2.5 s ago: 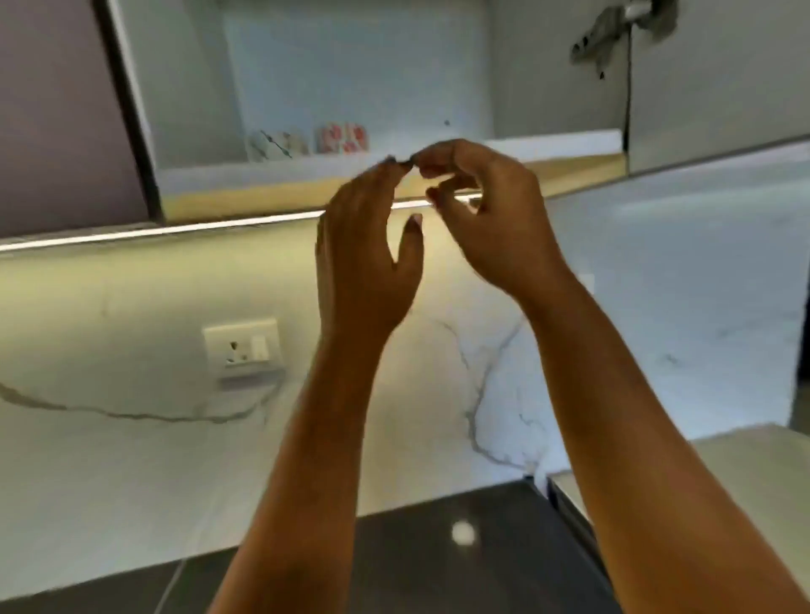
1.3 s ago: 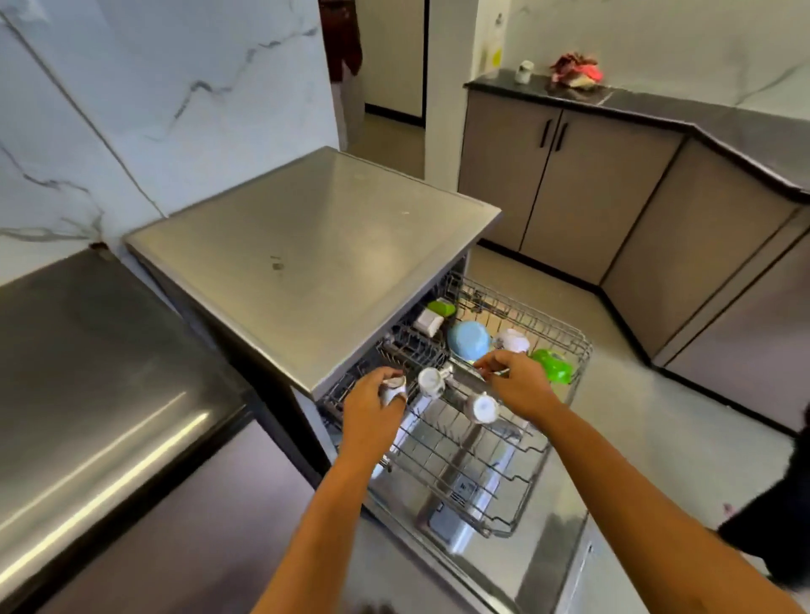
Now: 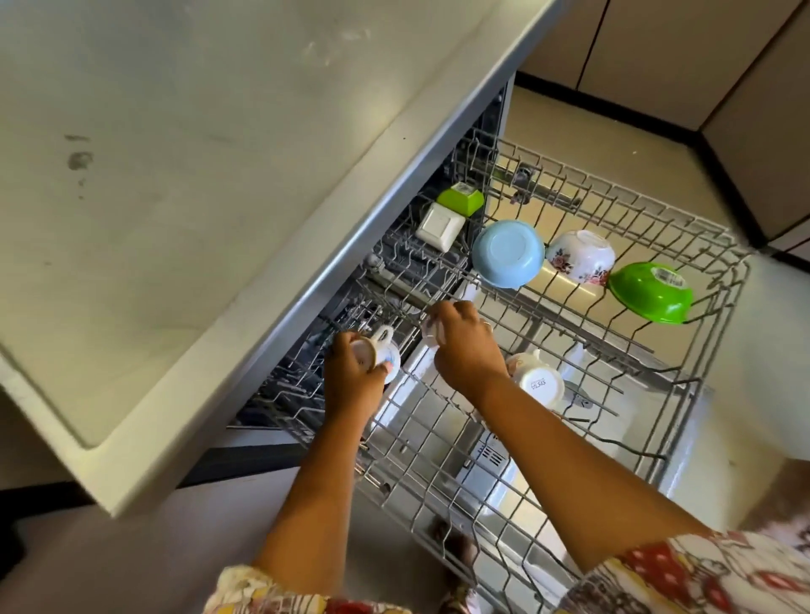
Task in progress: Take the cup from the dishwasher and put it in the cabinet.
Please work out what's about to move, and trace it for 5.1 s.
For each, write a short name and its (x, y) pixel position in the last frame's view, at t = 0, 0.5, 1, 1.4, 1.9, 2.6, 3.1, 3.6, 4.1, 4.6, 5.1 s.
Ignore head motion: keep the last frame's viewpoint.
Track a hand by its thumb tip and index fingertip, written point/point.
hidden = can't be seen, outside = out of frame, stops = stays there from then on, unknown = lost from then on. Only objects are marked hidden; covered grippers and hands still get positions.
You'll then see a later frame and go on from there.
white cup with blue flowers: (376, 354) (341, 540) hidden hidden hidden hidden hidden hidden hidden hidden hidden
white cup with blue flowers: (437, 329) (477, 507) hidden hidden hidden hidden hidden hidden hidden hidden hidden
left hand: (386, 361)/(361, 336) (377, 545)/(317, 507) unknown
right hand: (447, 347)/(432, 311) (488, 492)/(502, 468) unknown

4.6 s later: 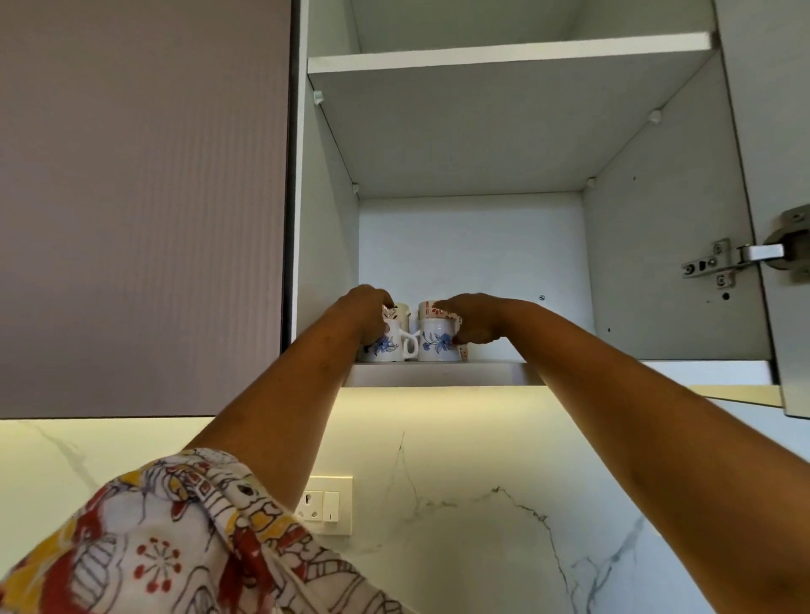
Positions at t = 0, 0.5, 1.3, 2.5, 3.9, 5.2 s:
white cup with blue flowers: (386, 338) (410, 340) hidden hidden (386, 333) (386, 333)
left hand: (386, 325)/(391, 298) (415, 326)/(417, 311) unknown
right hand: (449, 338)/(439, 302) (454, 332)/(433, 305) outside unknown

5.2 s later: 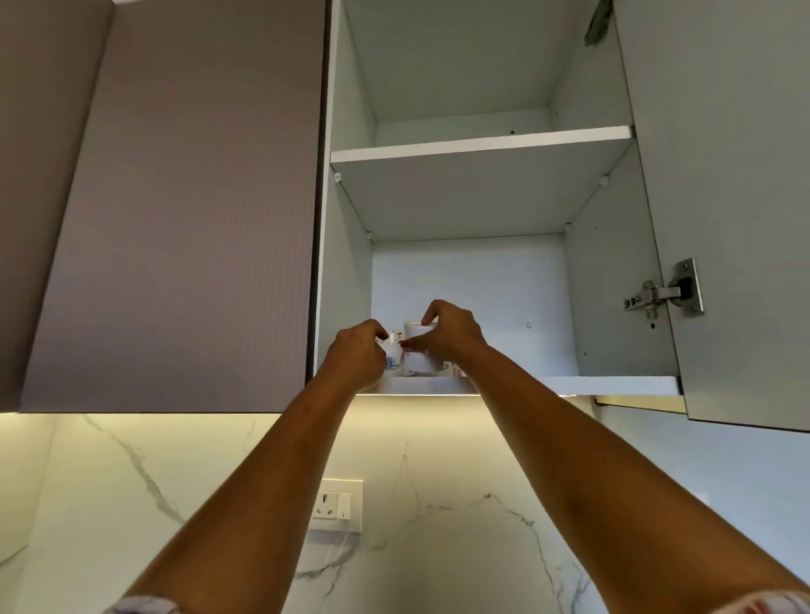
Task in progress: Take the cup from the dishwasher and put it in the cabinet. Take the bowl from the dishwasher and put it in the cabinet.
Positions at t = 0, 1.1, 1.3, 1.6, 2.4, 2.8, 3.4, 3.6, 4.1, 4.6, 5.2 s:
white mug with orange print: (421, 348) (407, 357) stops
left hand: (381, 355)/(384, 336) (388, 353)/(401, 342) (390, 358)/(401, 340) (389, 360)/(400, 339) (382, 356)/(399, 339) (408, 378)/(416, 354) outside outside unknown
right hand: (399, 340)/(424, 324) (393, 342)/(412, 339) (396, 347)/(413, 339) (397, 357)/(417, 331) (408, 366)/(425, 332) (451, 381)/(447, 354) outside outside unknown

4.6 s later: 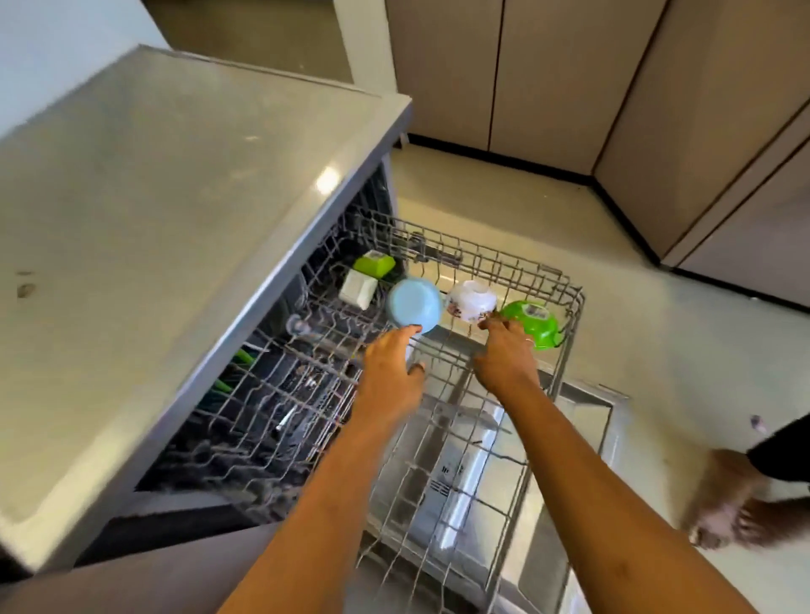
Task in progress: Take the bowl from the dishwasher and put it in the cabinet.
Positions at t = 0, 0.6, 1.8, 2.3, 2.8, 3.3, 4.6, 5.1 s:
light blue bowl: (414, 305) (414, 297) (401, 326) outside hidden hidden hidden hidden
green bowl: (532, 324) (518, 316) (479, 350) outside hidden hidden hidden hidden
left hand: (417, 359)/(418, 319) (454, 320)/(438, 285) (428, 354)/(391, 300) outside unknown
right hand: (480, 356)/(484, 321) (498, 336)/(523, 300) (458, 374)/(477, 325) outside/(308, 558) unknown

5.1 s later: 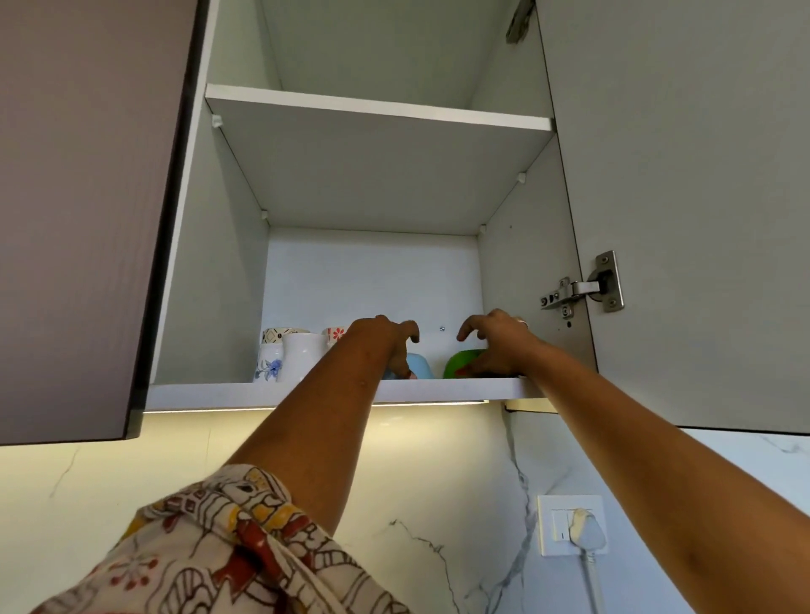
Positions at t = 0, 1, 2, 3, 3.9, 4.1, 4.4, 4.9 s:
left hand: (413, 375)/(411, 335) (396, 386)/(399, 379) (565, 524)/(563, 463) unknown
right hand: (453, 370)/(459, 339) (477, 387)/(473, 380) (589, 508)/(564, 462) unknown

